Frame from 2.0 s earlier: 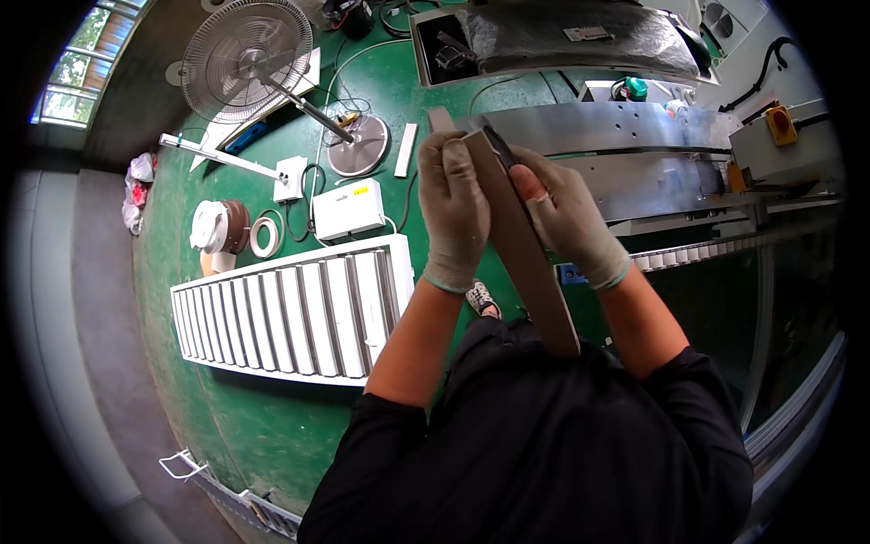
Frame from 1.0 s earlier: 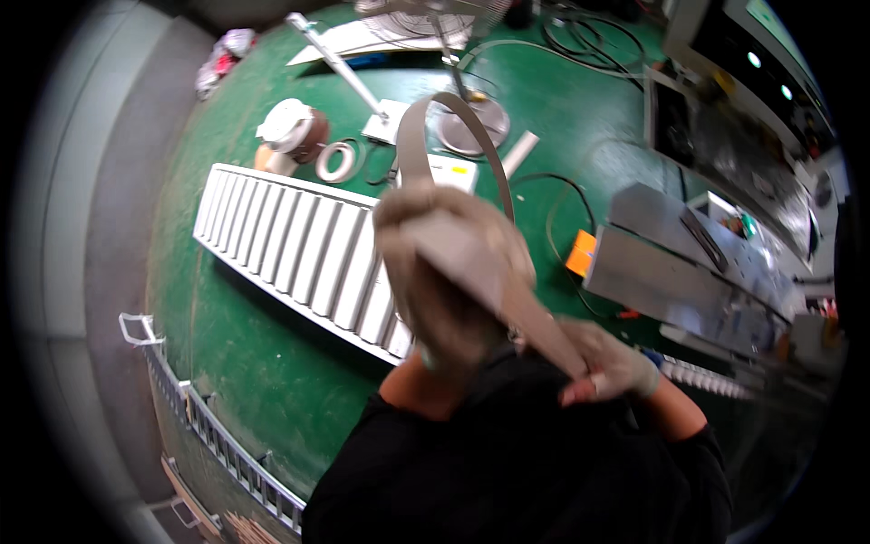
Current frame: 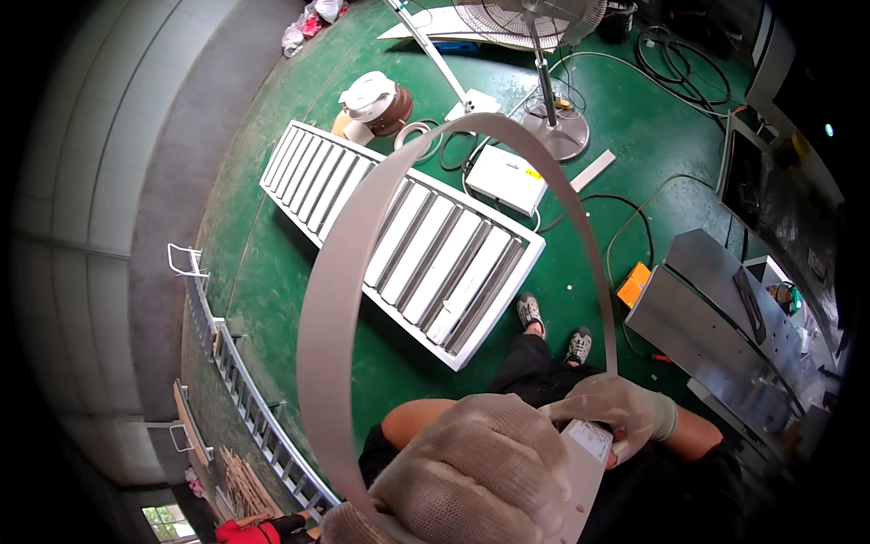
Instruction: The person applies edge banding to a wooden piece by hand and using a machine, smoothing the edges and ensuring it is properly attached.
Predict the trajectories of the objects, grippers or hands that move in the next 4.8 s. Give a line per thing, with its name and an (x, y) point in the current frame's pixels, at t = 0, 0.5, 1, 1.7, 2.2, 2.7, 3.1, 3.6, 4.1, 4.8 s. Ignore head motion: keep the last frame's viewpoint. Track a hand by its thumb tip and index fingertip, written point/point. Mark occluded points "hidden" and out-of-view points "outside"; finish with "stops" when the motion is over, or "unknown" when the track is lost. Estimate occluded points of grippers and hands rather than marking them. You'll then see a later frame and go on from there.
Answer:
narrow wooden board: (582, 483) (404, 326) (367, 269) (471, 94) (588, 101) (628, 68) (581, 8) outside (644, 33) (647, 128)
short beige edge banding strip: (462, 125) (294, 102) (294, 83) (456, 96) (539, 51) (609, 32) outside outside (702, 107) (656, 229)
left hand: outside (229, 340)/(229, 289) (266, 238)/(297, 196) (428, 64)/(437, 57) (581, 76)/(577, 67) (626, 49)/(629, 45) outside outside outside/(675, 0) (706, 168)/(693, 175)
right hand: (588, 473)/(541, 409) (485, 362)/(439, 290) (437, 304)/(404, 253) (498, 140)/(500, 129) (601, 142)/(602, 130) (619, 103)/(631, 95) (603, 70)/(629, 51) (591, 68)/(631, 34) (772, 333)/(778, 341) (717, 310)/(713, 320)

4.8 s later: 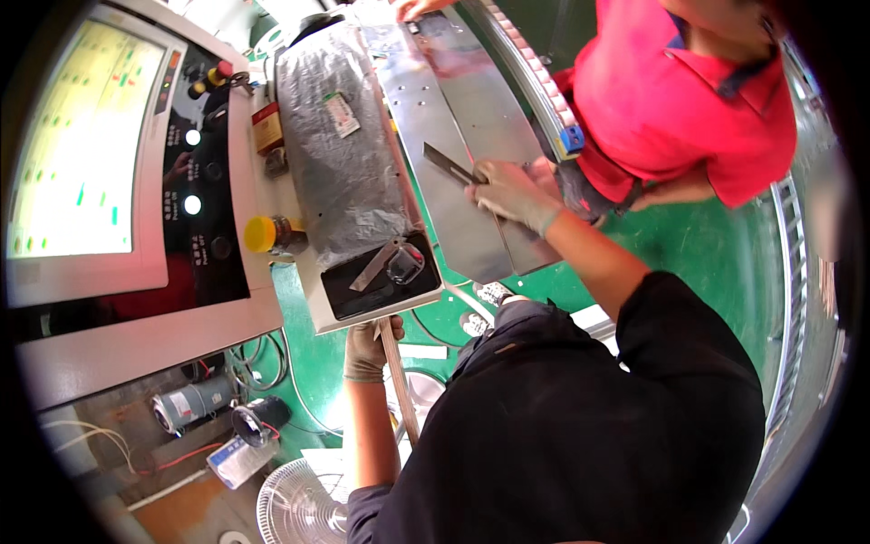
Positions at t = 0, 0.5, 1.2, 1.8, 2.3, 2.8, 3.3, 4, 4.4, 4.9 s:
narrow wooden board: (398, 381) (445, 334) (497, 281) (517, 298) (516, 280) (515, 282) (515, 280) (517, 291) (518, 286) (503, 279)
flat metal scraper blade: (451, 166) (480, 279) (492, 256) (504, 234) (551, 247) (503, 225) (495, 223) (492, 218) (503, 219) (528, 216)
short beige edge banding strip: (469, 302) (461, 286) hidden hidden hidden hidden hidden hidden hidden hidden
left hand: (370, 304)/(387, 309) (382, 244)/(397, 221) (443, 197)/(458, 186) (451, 198)/(476, 205) (457, 192)/(480, 199) (462, 190)/(475, 196) (470, 192)/(476, 200) (468, 194)/(472, 203) (461, 190)/(470, 195) (427, 200)/(450, 202)
right hand: (471, 190)/(480, 185) (482, 316)/(481, 290) (538, 323)/(544, 281) (528, 272)/(524, 233) (551, 256)/(536, 247) (521, 250)/(523, 215) (509, 248)/(511, 211) (510, 231)/(502, 206) (517, 236)/(512, 207) (532, 219)/(535, 179)

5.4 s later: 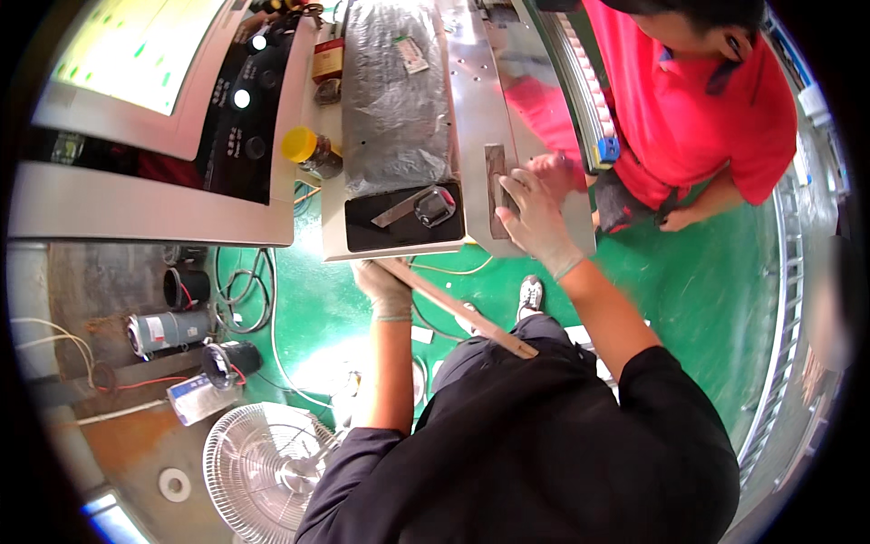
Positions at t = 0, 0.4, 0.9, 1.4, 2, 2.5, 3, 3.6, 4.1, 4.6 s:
narrow wooden board: (449, 303) (366, 333) (303, 382) (257, 401) (205, 386) (178, 376) (151, 298) (141, 241) (169, 149) (215, 111)
short beige edge banding strip: hidden (311, 271) (214, 303) (185, 336) (104, 373) (88, 305) (79, 196) (99, 147) (150, 139) (216, 104)
left hand: (354, 245)/(366, 237) (277, 310)/(290, 292) (233, 339)/(253, 309) (191, 379)/(203, 345) (144, 473)/(142, 440) (96, 400)/(99, 371) (71, 283)/(79, 263) (94, 211)/(101, 207) (143, 130)/(156, 121) (195, 91)/(205, 90)
right hand: (503, 209)/(505, 180) (403, 338)/(381, 324) (277, 349)/(249, 355) (379, 402)/(326, 336) (349, 423)/(321, 398) (257, 387)/(248, 366) (197, 300)/(205, 283) (184, 243)/(191, 228) (182, 187)/(200, 185) (223, 138)/(239, 132)

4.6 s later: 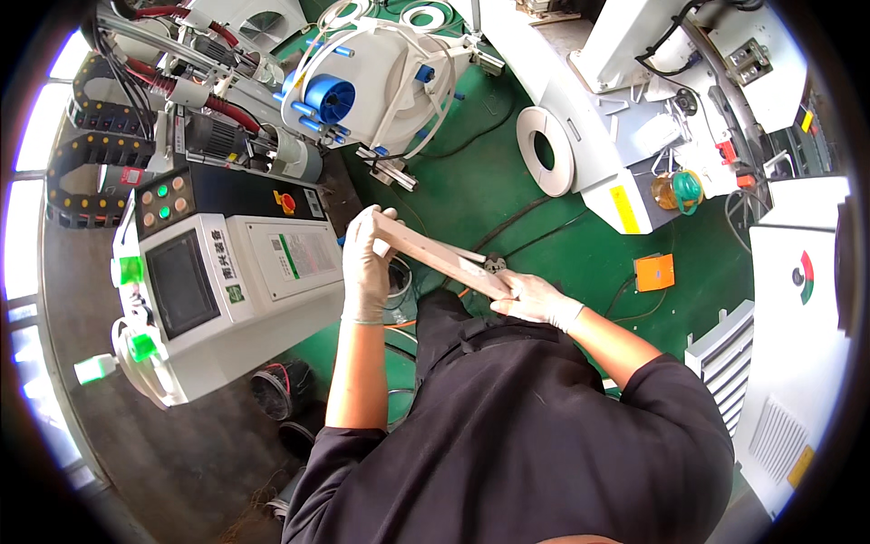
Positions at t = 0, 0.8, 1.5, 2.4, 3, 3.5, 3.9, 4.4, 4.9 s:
narrow wooden board: (442, 258) (543, 239) (493, 174) (435, 218) (341, 17) outside outside outside (387, 117)
short beige edge banding strip: (462, 252) (277, 130) (304, 137) (301, 103) (353, 7) outside outside outside outside
white reel stand with blue hub: (381, 88) (371, 88) (398, 100) (494, 113) stops
long brown edge banding tape: hidden outside outside outside outside outside outside outside (389, 110)
left hand: (366, 222)/(376, 211) (303, 129)/(306, 127) (351, 158)/(344, 166) (324, 110)/(333, 111) (350, 12)/(357, 22) outside outside outside outside
right hand: (492, 309)/(496, 283) (542, 266)/(562, 267) (491, 197)/(501, 208) (439, 245)/(442, 255) (340, 33)/(361, 29) outside outside outside (349, 111)/(355, 120)

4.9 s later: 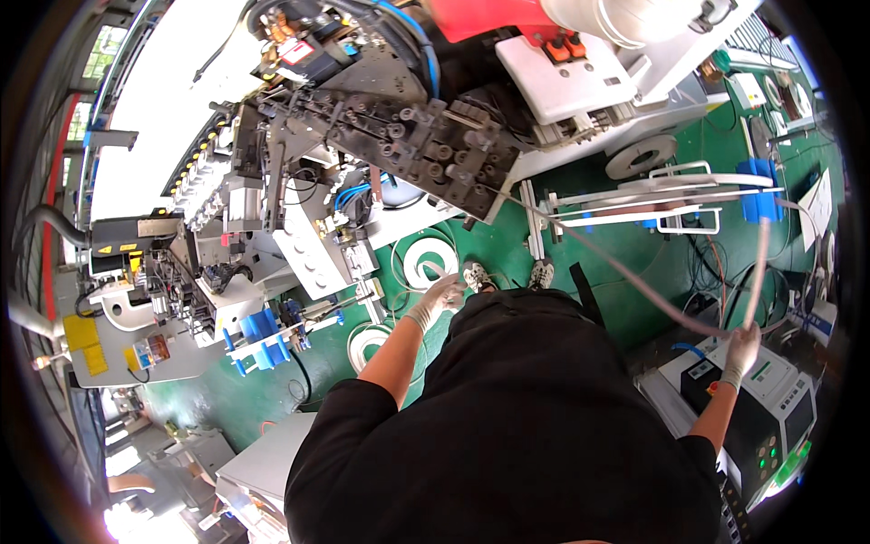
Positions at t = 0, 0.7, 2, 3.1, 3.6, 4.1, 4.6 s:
narrow wooden board: (756, 286) (677, 237) (598, 154) (274, 229) (414, 247) (447, 243) (422, 243)
short beige edge banding strip: (469, 232) (554, 267) (581, 227) (552, 233) (568, 180) (577, 198) (566, 164)
long brown edge banding tape: (652, 299) (600, 295) (726, 212) stops
left hand: (455, 277)/(459, 274) (557, 261)/(548, 256) (561, 178)/(587, 169) (299, 233)/(311, 209) (406, 268)/(413, 256) (424, 258)/(431, 241) (415, 260)/(410, 244)
right hand: (737, 321)/(747, 313) (674, 296)/(664, 278) (629, 250)/(625, 219) (570, 240)/(564, 233) (575, 211)/(576, 209) (543, 220)/(541, 211) (550, 221)/(551, 201)

